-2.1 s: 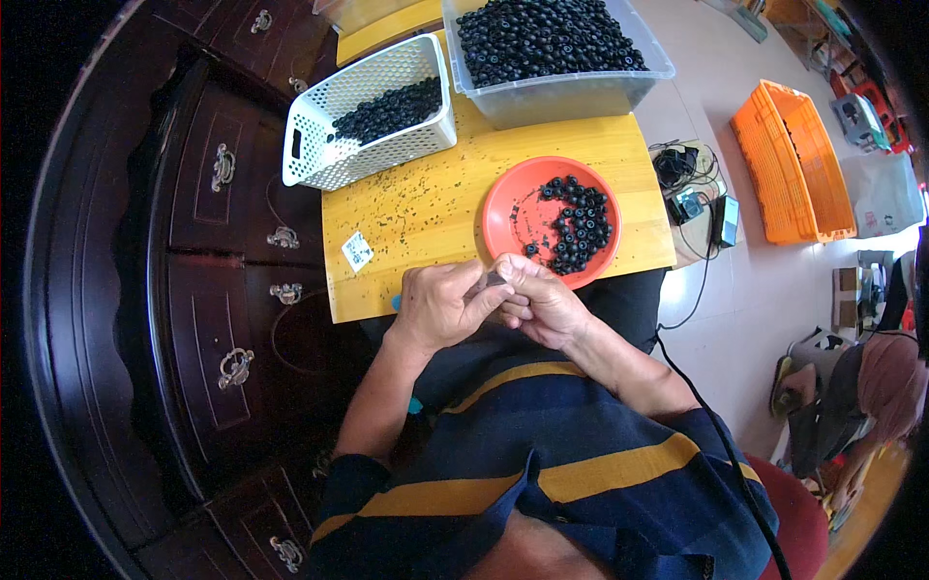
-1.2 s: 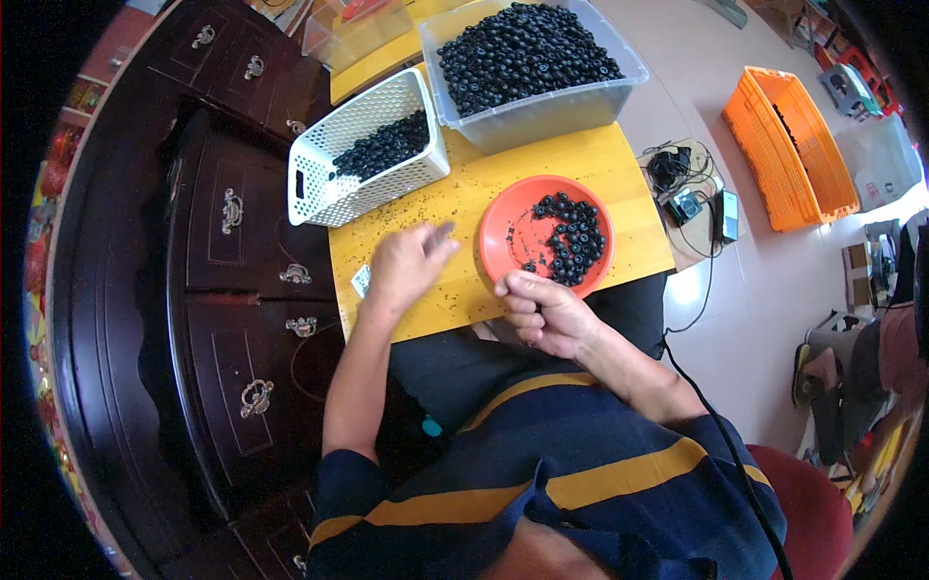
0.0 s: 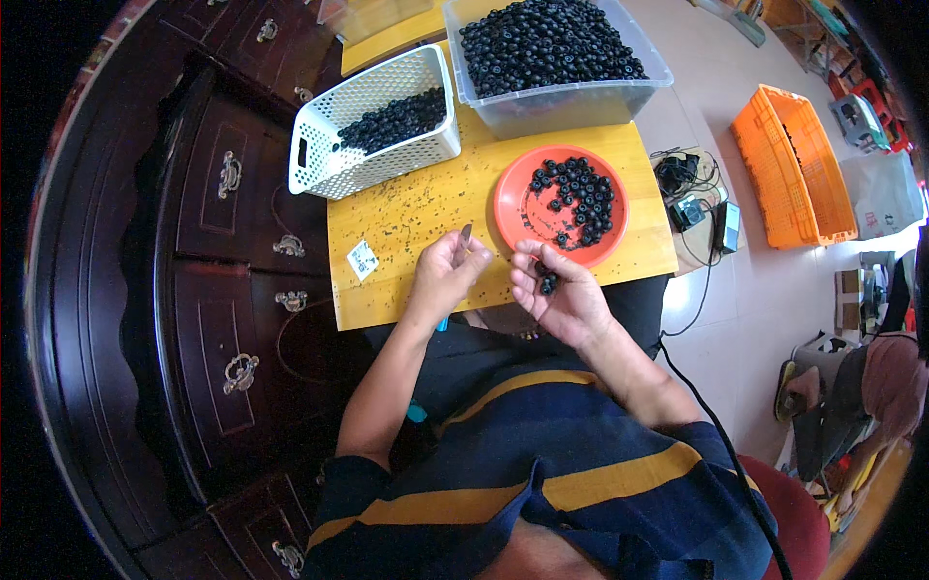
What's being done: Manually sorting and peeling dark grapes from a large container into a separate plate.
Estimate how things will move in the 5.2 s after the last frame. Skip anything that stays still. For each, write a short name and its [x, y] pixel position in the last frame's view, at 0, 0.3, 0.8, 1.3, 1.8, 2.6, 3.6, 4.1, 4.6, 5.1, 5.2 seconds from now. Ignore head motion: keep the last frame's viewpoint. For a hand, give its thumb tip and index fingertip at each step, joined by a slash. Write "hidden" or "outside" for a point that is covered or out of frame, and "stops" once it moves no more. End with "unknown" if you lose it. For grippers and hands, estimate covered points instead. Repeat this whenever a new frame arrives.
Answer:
small knife with blue handle: [453, 275] [479, 293] [484, 294] [463, 295] [457, 299] [460, 295] [463, 286] [464, 286] [380, 191] [467, 312] [472, 316]
small handful of dark grapes: [546, 278] [537, 276] [527, 289] [523, 301] hidden hidden hidden hidden [511, 303] hidden hidden
left hand: [487, 251]/[481, 251] [515, 286]/[512, 270] [521, 293]/[512, 268] [503, 287]/[487, 276] [503, 286]/[500, 285] [524, 295]/[486, 287] [524, 285]/[489, 278] [521, 282]/[491, 276] [440, 170]/[417, 156] [517, 305]/[502, 290] [517, 313]/[499, 303]
right hand: [547, 244]/[520, 248] [554, 237]/[510, 233] [536, 255]/[497, 253] [521, 269]/[499, 277] [519, 273]/[509, 285] [517, 263]/[497, 280] [523, 256]/[518, 274] [523, 258]/[518, 278] [514, 271]/[490, 283] [517, 262]/[490, 268] [515, 269]/[491, 270]

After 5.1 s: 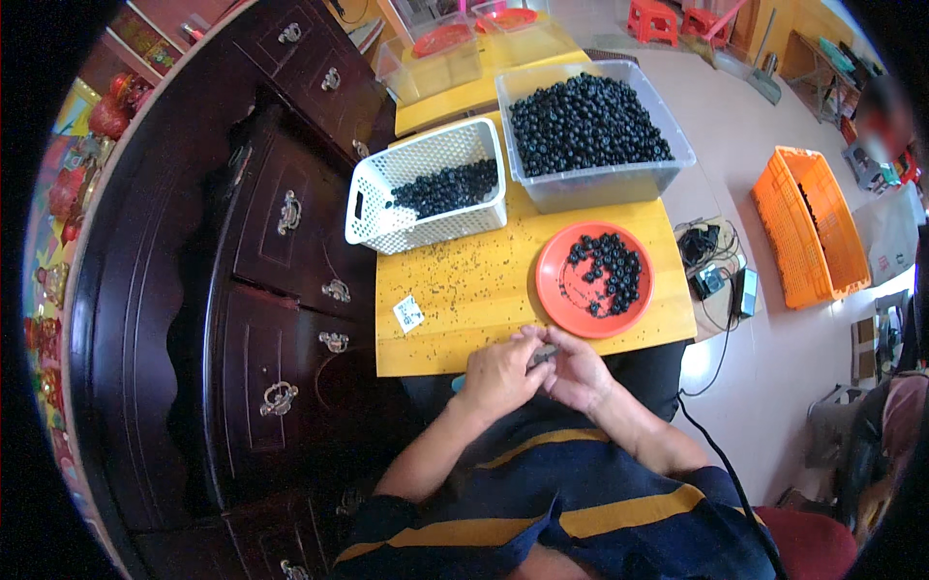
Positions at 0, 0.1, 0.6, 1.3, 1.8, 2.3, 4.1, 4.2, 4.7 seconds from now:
small knife with blue handle: [505, 368] [509, 372] [499, 357] [506, 362] [507, 363] [500, 338] [503, 341] stops
left hand: [551, 364]/[538, 350] [550, 372]/[535, 362] [534, 346]/[523, 337] [541, 359]/[536, 344] [535, 354]/[539, 335] [545, 349]/[517, 338] [565, 354]/[531, 337] [564, 353]/[532, 336] [557, 355]/[527, 345]
right hand: [553, 326]/[528, 330] [551, 332]/[529, 332] [545, 338]/[542, 350] [542, 351]/[541, 354] [548, 339]/[545, 346] [563, 331]/[551, 332] [568, 332]/[559, 342] [567, 333]/[558, 342] [562, 339]/[558, 346]

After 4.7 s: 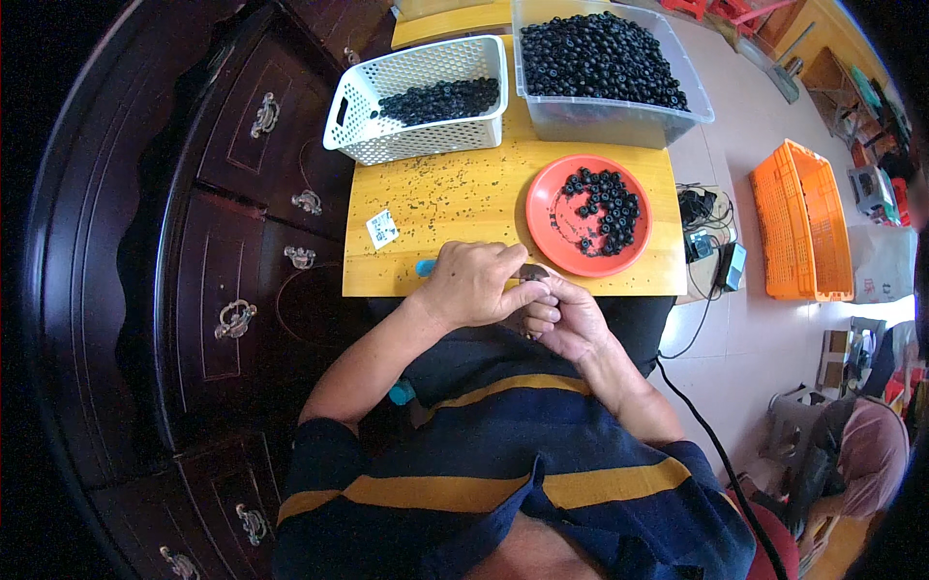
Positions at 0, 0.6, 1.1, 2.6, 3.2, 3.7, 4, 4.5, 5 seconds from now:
small knife with blue handle: [483, 270] [477, 260] [488, 252] [505, 291] [499, 274] [495, 275] [495, 269] [501, 276] [407, 120]
left hand: [543, 287]/[510, 272] [526, 267]/[509, 252] [530, 254]/[524, 232] [543, 279]/[541, 266] [559, 296]/[531, 263] [558, 292]/[523, 271] [558, 289]/[520, 268] [548, 287]/[531, 270] [461, 113]/[438, 104]
right hand: [549, 271]/[543, 278] [541, 266]/[526, 279] [566, 247]/[527, 253] [558, 257]/[549, 271] [556, 263]/[548, 273] [555, 261]/[552, 273] [557, 258]/[552, 273] [553, 261]/[545, 275] [553, 242]/[564, 213]

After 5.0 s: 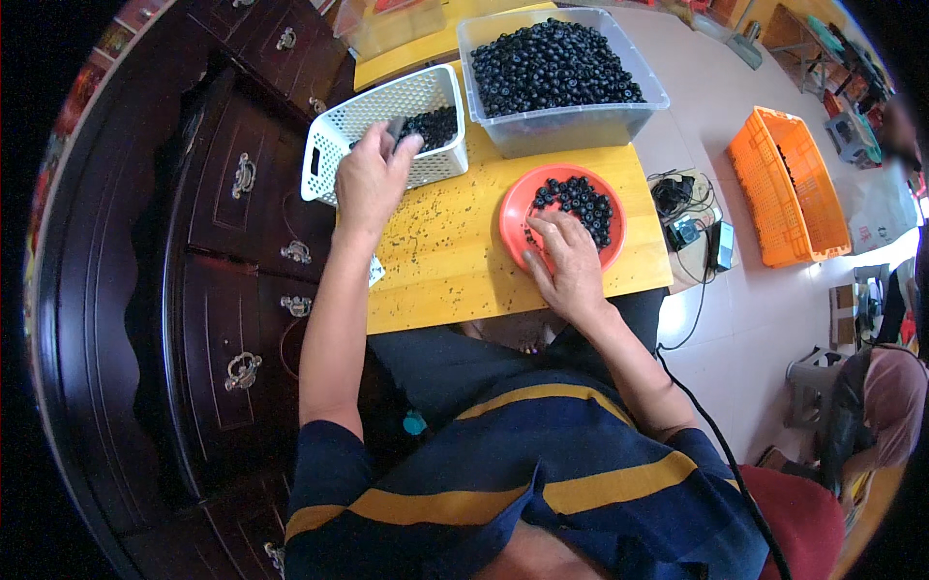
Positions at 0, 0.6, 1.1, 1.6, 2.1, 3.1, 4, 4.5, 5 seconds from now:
small knife with blue handle: [374, 162] [489, 243] [493, 237] [494, 240] [492, 249] [495, 265] [500, 283] stops
handful of dark grapes: hidden hidden hidden hidden hidden hidden [572, 239] [570, 249] [552, 251]
left hand: [423, 147]/[401, 142] [513, 234]/[498, 216] [513, 232]/[504, 222] [514, 234]/[504, 225] [512, 237]/[505, 225] [518, 245]/[512, 246] [530, 264]/[520, 281] [530, 270]/[515, 287] [548, 266]/[534, 259]
right hand: [532, 256]/[538, 226] [526, 221]/[535, 179] [528, 225]/[539, 188] [524, 228]/[538, 190] [525, 236]/[528, 219] [536, 201]/[547, 201] [574, 203]/[561, 204] [574, 211]/[553, 209] [558, 217]/[542, 217]

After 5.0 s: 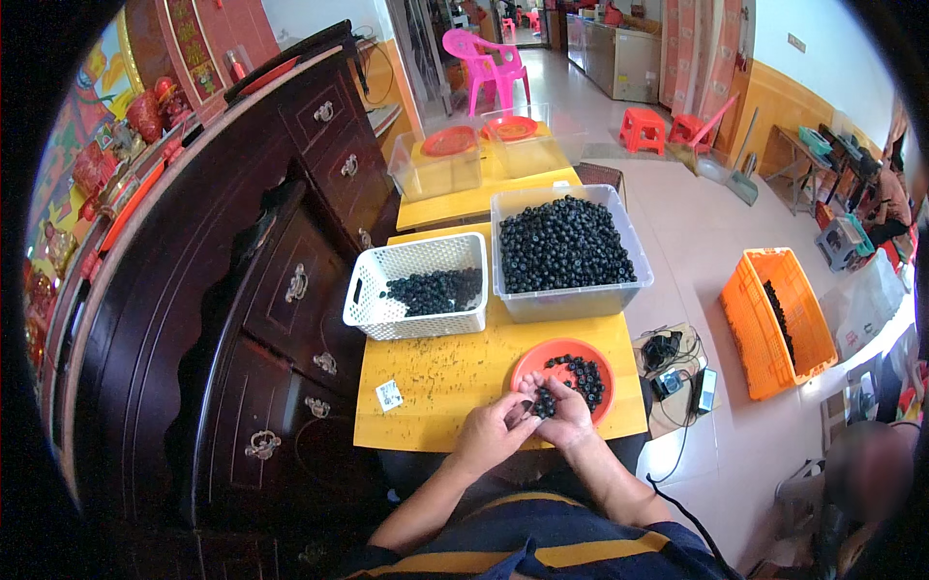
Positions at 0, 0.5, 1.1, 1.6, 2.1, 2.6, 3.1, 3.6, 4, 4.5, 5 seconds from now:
small knife with blue handle: [496, 428] [490, 430] [484, 425] [489, 425] [487, 430] [478, 415] [478, 422] [473, 418] [475, 421] [418, 337] [474, 428]
handful of dark grapes: [543, 403] [531, 409] hidden hidden hidden hidden hidden hidden hidden [521, 433] [514, 440]
left hand: [538, 416]/[527, 410] [524, 417]/[515, 408] [514, 408]/[501, 412] [521, 413]/[516, 406] [517, 411]/[512, 404] [523, 423]/[496, 410] [527, 432]/[500, 418] [517, 424]/[494, 415] [506, 419]/[499, 406] [459, 341]/[443, 323] [509, 432]/[500, 413]
right hand: [551, 376]/[538, 376] [536, 379]/[520, 381] [517, 402]/[511, 413] [524, 397]/[512, 409] [525, 403]/[521, 411] [528, 399]/[519, 410] [525, 411]/[518, 420] [528, 399]/[519, 412] [518, 402]/[511, 416] [516, 406]/[492, 412] [511, 409]/[493, 424]

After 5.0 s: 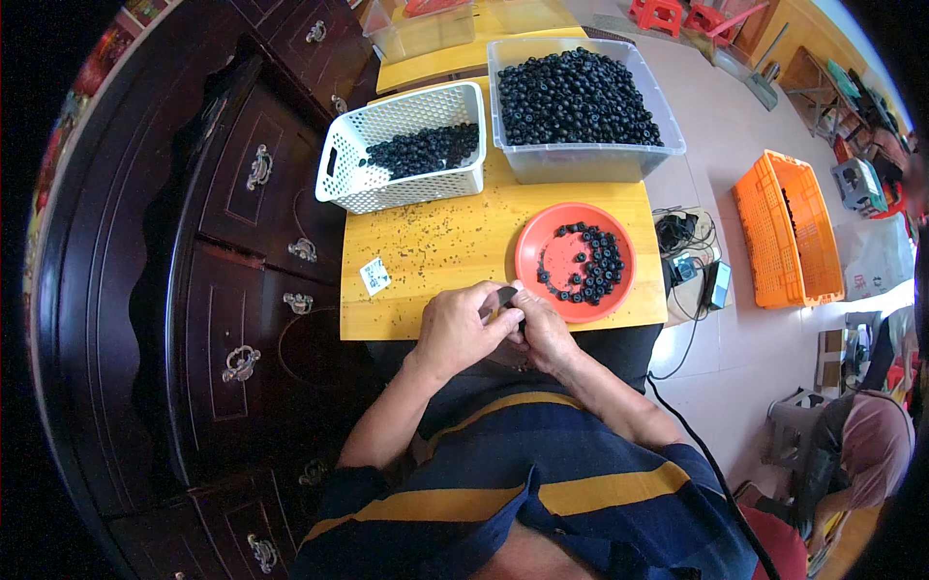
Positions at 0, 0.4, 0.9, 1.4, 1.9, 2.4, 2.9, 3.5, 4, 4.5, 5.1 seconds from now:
small knife with blue handle: [475, 312] [479, 314] [477, 318] [469, 306] [470, 305] [465, 296] [451, 288] [454, 297] [481, 328] [483, 324] [471, 311]
handful of dark grapes: [521, 325] [521, 324] hidden hidden hidden hidden [528, 328] [523, 311] [526, 307] [525, 304] [523, 314]
left hand: [516, 316]/[505, 292] [510, 311]/[505, 290] [514, 305]/[508, 300] [530, 313]/[494, 298] [529, 312]/[495, 300] [525, 304]/[488, 291] [501, 290]/[484, 279] [503, 293]/[498, 274] [524, 326]/[511, 303] [524, 323]/[515, 305] [512, 303]/[507, 286]
right hand: [517, 286]/[496, 305] [515, 290]/[497, 307] [527, 286]/[525, 297] [531, 286]/[529, 296] [527, 288]/[526, 297] [529, 280]/[512, 294] [514, 289]/[510, 306] [533, 276]/[499, 279] [527, 280]/[498, 276] [530, 275]/[503, 269] [523, 291]/[505, 288]

